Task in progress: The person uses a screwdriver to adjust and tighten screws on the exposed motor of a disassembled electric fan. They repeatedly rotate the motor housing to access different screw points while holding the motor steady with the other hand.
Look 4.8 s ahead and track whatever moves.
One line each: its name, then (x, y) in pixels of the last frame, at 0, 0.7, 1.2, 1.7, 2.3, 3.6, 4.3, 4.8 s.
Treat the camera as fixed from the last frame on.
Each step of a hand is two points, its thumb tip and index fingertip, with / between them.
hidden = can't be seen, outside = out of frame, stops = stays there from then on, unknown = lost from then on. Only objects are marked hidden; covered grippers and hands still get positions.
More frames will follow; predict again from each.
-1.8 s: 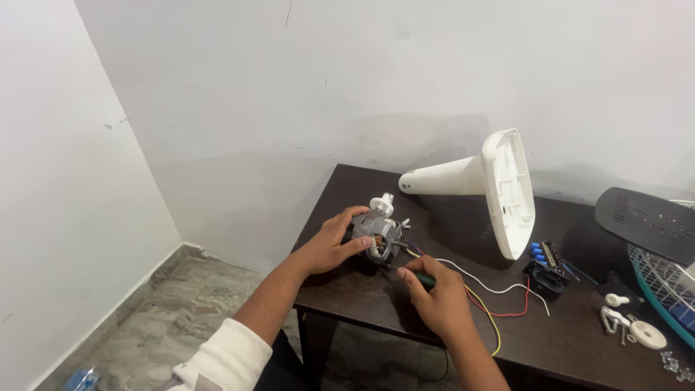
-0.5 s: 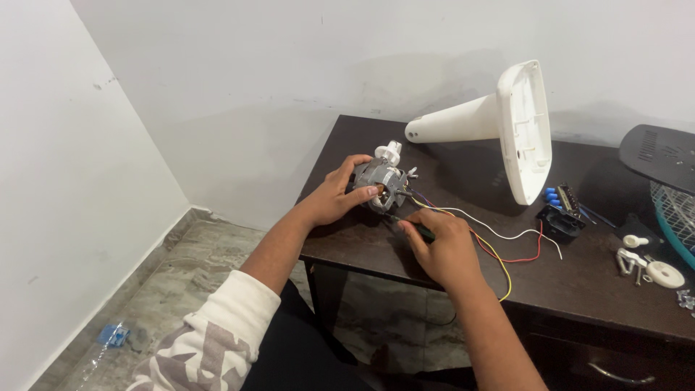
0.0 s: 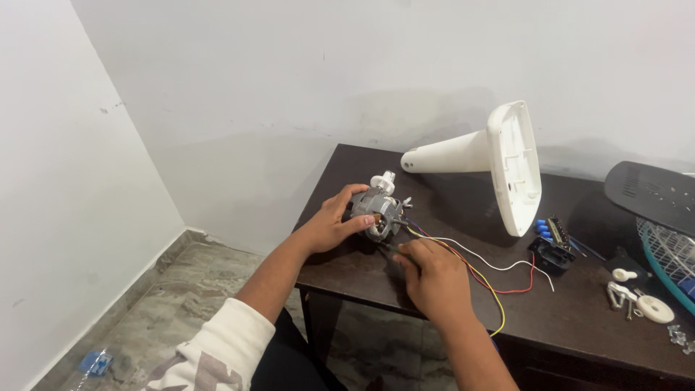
green-handled screwdriver: (404, 255) (418, 258) (417, 257) (417, 255) (419, 253) (410, 254) (413, 252) (405, 255)

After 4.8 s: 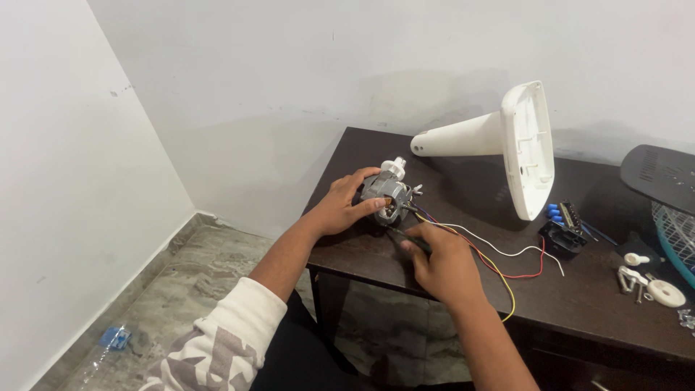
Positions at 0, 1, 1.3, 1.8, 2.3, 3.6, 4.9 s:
left hand: (384, 204)/(377, 171) (383, 203)/(376, 169) (382, 203)/(376, 170) (382, 204)/(376, 170) (385, 212)/(358, 159) (369, 222)/(361, 207) (405, 208)/(369, 177)

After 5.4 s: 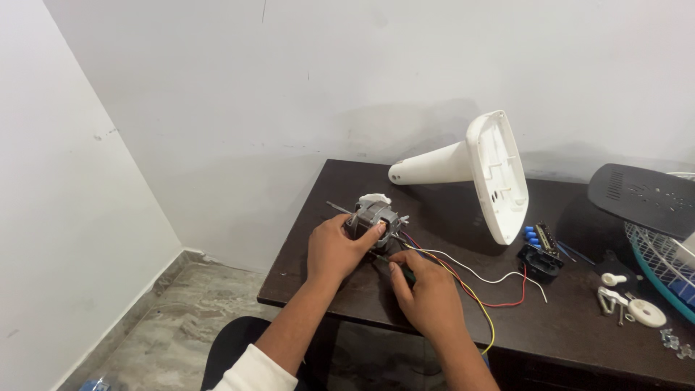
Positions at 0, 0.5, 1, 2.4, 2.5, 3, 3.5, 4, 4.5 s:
right hand: (393, 269)/(395, 262) (394, 271)/(398, 263) (393, 266)/(400, 253) (388, 270)/(396, 266) (387, 269)/(394, 264) (389, 272)/(396, 266) (384, 266)/(392, 262) (386, 273)/(393, 263) (375, 270)/(383, 257)

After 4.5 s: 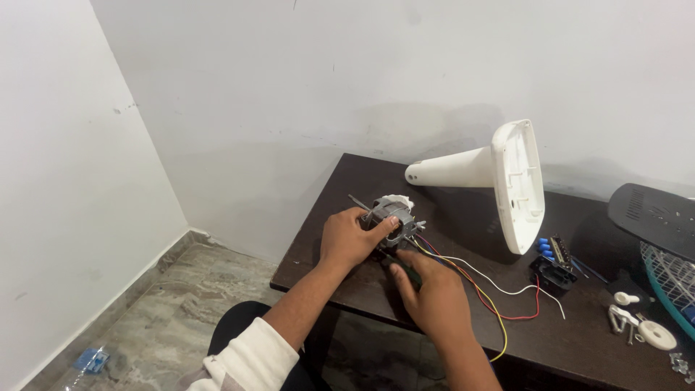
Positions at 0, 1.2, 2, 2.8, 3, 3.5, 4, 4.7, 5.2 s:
green-handled screwdriver: (406, 269) (416, 278) (417, 275) (417, 273) (420, 271) (414, 274) stops
right hand: (392, 266)/(400, 254) (405, 270)/(406, 264) (408, 272)/(409, 265) (404, 261)/(414, 269) (405, 263)/(415, 269) (402, 271)/(413, 268) (402, 274)/(408, 269) (408, 272)/(414, 274) (402, 275)/(407, 265)

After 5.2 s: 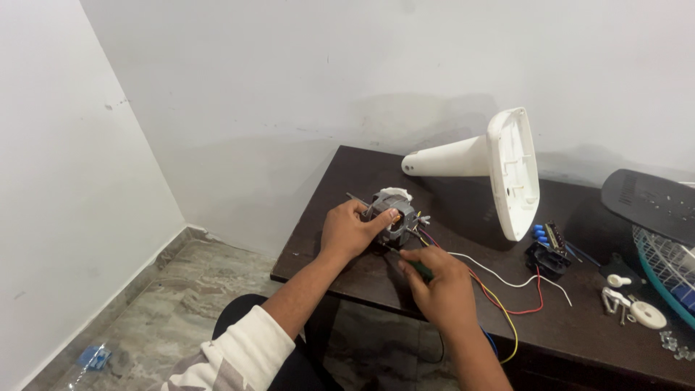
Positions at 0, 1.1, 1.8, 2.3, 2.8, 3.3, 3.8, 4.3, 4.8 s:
green-handled screwdriver: (416, 265) (419, 269) (432, 264) (434, 259) (435, 261) (434, 259) (433, 259) (425, 262) (417, 262)
right hand: (401, 263)/(405, 253) (409, 267)/(409, 257) (419, 255)/(415, 255) (425, 245)/(425, 262) (427, 244)/(426, 264) (423, 243)/(424, 263) (421, 250)/(422, 261) (412, 258)/(419, 255) (410, 261)/(416, 264)

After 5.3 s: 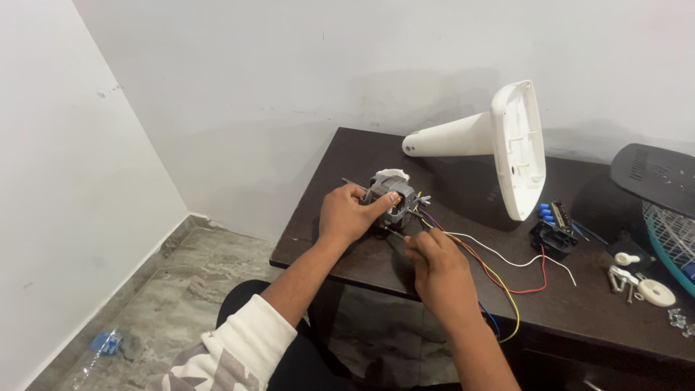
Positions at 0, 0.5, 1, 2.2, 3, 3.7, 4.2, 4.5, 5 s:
green-handled screwdriver: (408, 240) (416, 247) (418, 248) (407, 242) (410, 249) (426, 251) stops

